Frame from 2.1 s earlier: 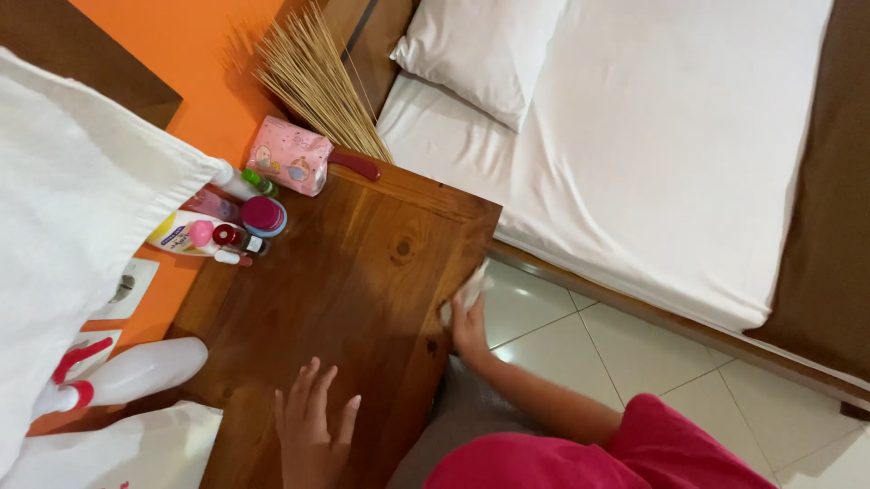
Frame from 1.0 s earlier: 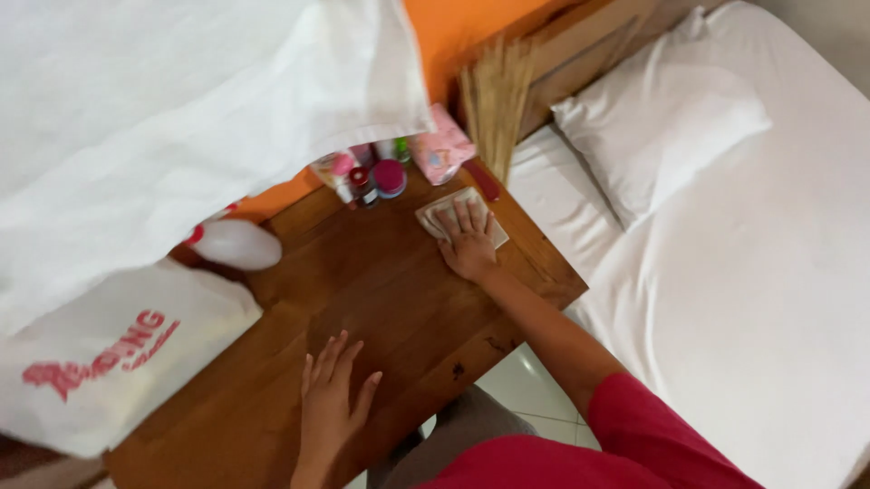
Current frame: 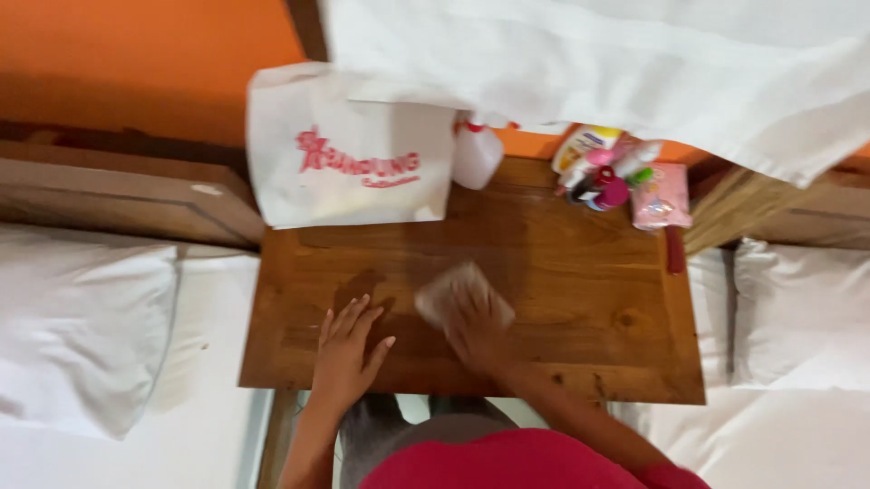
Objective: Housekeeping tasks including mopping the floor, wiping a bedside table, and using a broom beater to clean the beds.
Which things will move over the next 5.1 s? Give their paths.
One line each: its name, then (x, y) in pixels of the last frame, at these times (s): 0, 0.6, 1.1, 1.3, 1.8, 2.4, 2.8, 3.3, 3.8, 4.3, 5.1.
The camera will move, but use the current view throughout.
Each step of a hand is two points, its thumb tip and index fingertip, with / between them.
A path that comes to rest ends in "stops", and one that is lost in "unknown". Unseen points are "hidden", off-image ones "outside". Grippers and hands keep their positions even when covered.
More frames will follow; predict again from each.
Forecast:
folded beige cleaning cloth: (462, 299) (337, 284) (525, 283) (417, 290) (476, 294) (547, 299) (491, 226) (514, 278) (507, 189) (612, 257) (648, 327)
white Bandung tote bag: (353, 152) (353, 152) (355, 164) (355, 170) (316, 153) (350, 163) (322, 165) stops
translucent spray bottle with red trigger: (476, 153) (476, 153) (476, 153) (476, 153) (476, 153) (476, 153) (465, 155) (467, 170) (458, 169) (462, 164) (473, 151)
left hand: (389, 337)/(377, 305) (287, 218)/(279, 181) (360, 140)/(353, 92) (340, 147)/(340, 135) (247, 112)/(251, 113) (307, 105)/(306, 70) (472, 169)/(455, 131) (457, 152)/(446, 138) (444, 154)/(436, 146) (457, 155)/(443, 142) (560, 267)/(573, 228)
right hand: (451, 326)/(448, 293) (317, 320)/(308, 290) (498, 277)/(518, 258) (414, 302)/(417, 272) (323, 223)/(321, 196) (521, 306)/(540, 282) (467, 240)/(470, 212) (493, 296)/(497, 266) (476, 184)/(492, 169) (582, 261)/(601, 241) (617, 323)/(647, 313)

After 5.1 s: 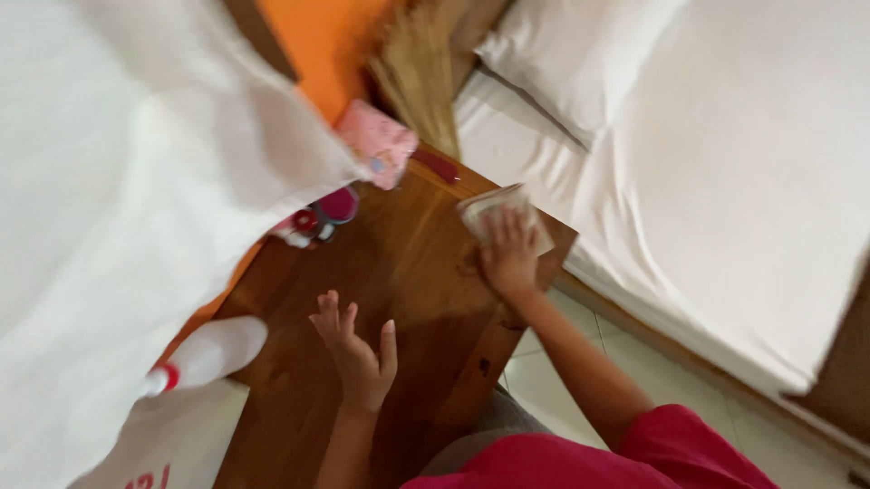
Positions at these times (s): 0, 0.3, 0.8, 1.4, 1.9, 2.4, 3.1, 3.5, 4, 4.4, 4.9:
folded beige cleaning cloth: (504, 221) (491, 344) (565, 251) (490, 356) (437, 467) (391, 468) (417, 426) (494, 256) (480, 323) (476, 193) (502, 223)
left hand: (388, 323)/(350, 301) (441, 323)/(425, 290) (434, 396)/(429, 365) outside outside outside (406, 476)/(405, 448) (441, 389)/(441, 364) (525, 292)/(521, 270) (474, 313)/(463, 293) (418, 366)/(408, 351)
right hand: (485, 246)/(491, 214) (493, 389)/(482, 349) (557, 257)/(556, 245) (484, 361)/(463, 360) (410, 469)/(455, 441) outside/(367, 480) (390, 469)/(382, 433) (463, 276)/(469, 245) (468, 366)/(461, 344) (468, 222)/(459, 188) (500, 249)/(490, 231)

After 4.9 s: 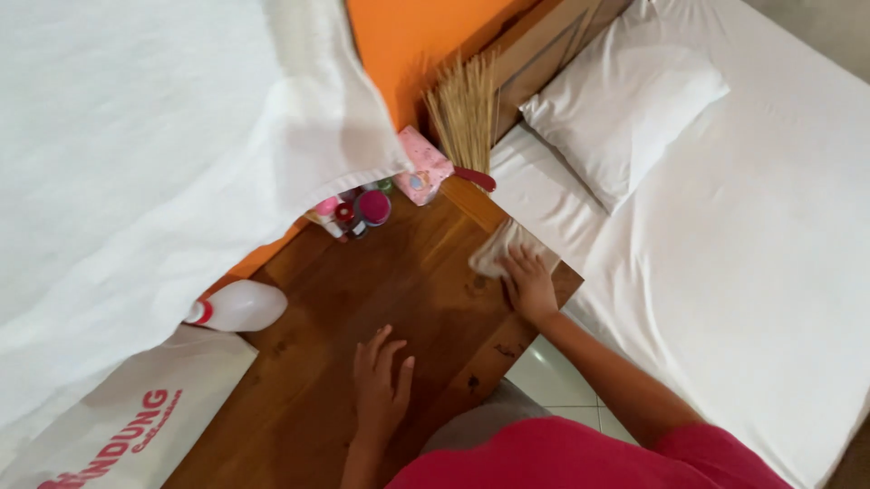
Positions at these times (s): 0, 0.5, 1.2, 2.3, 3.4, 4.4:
folded beige cleaning cloth: (511, 251) (403, 307) (317, 277) hidden hidden hidden
stick broom with green handle: (465, 115) (465, 115) (465, 115) (580, 140) outside outside
left hand: (408, 357)/(402, 342) (384, 322)/(367, 289) (378, 331)/(353, 307) (549, 223)/(506, 187) (836, 305)/(820, 311) (848, 386)/(832, 390)
right hand: (505, 276)/(500, 257) (419, 305)/(424, 280) (442, 219)/(443, 210) (571, 184)/(564, 189) (743, 417)/(761, 419) outside

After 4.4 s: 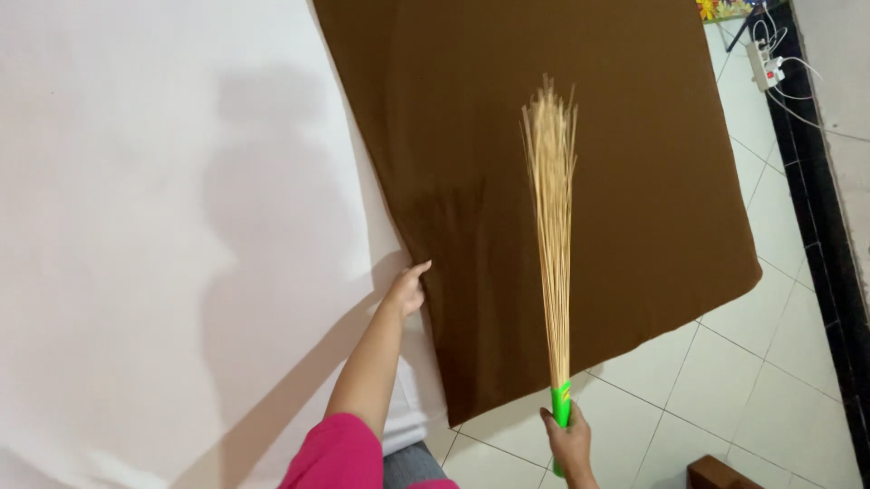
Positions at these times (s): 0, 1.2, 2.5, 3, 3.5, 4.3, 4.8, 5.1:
stick broom with green handle: (556, 272) (569, 164) (402, 399) outside (393, 207) (247, 212) (150, 216) outside
left hand: (430, 260)/(434, 258) (365, 372)/(364, 372) outside outside outside outside outside outside
right hand: (542, 410)/(552, 401) (519, 282)/(523, 283) (464, 433)/(472, 416) outside (386, 271)/(382, 275) unknown

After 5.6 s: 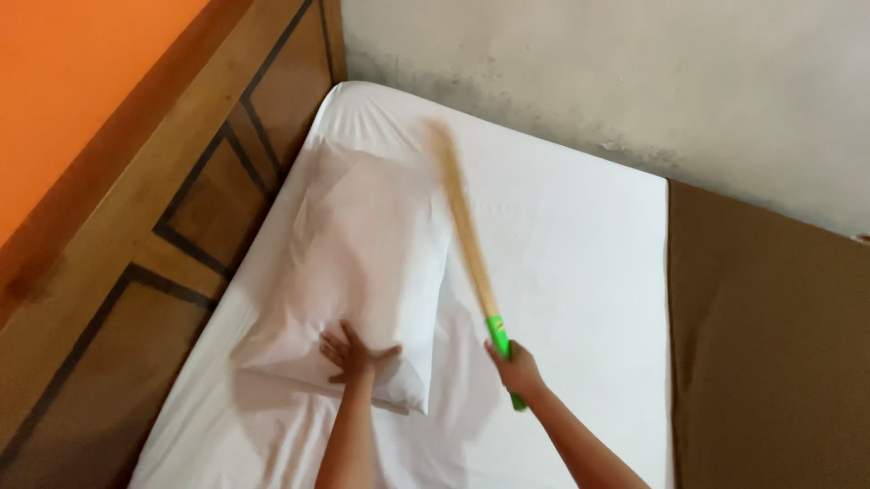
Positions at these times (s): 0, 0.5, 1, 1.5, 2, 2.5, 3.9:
stick broom with green handle: (472, 255) (639, 249) (528, 372) (471, 466) (667, 380) (596, 473) outside
white pillow: (356, 272) (362, 263) (363, 267) (364, 300) stops
left hand: (399, 348)/(341, 320) (402, 348)/(336, 321) (385, 382)/(402, 348) (429, 468)/(419, 438) outside outside outside
right hand: (491, 340)/(504, 363) (594, 312)/(593, 332) (604, 476)/(607, 453) outside (637, 475)/(637, 478) outside outside

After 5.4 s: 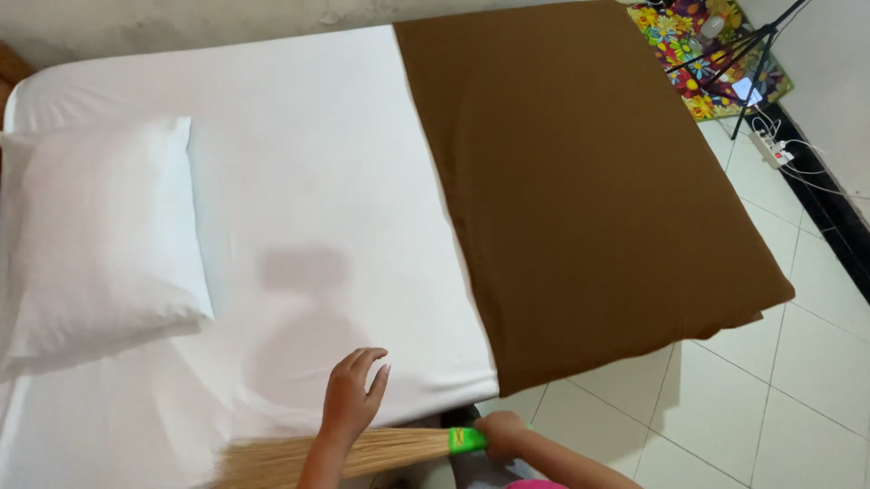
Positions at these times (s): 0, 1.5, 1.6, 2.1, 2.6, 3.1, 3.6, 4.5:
stick broom with green handle: (374, 451) (366, 283) (367, 333) (455, 116) (352, 214) (357, 391) (622, 208) (610, 284)
left hand: (387, 366)/(383, 355) (363, 232)/(360, 225) (364, 224)/(361, 218) (336, 219)/(332, 211) (325, 227)/(321, 222) (344, 258)/(341, 250) (425, 293)/(422, 283) (531, 316)/(527, 304)
right hand: (493, 452)/(485, 443) (469, 324)/(469, 320) (469, 324)/(463, 321) (445, 181)/(443, 184) (455, 241)/(452, 236) (458, 363)/(456, 363) (565, 275)/(565, 280) (572, 364)/(576, 363)

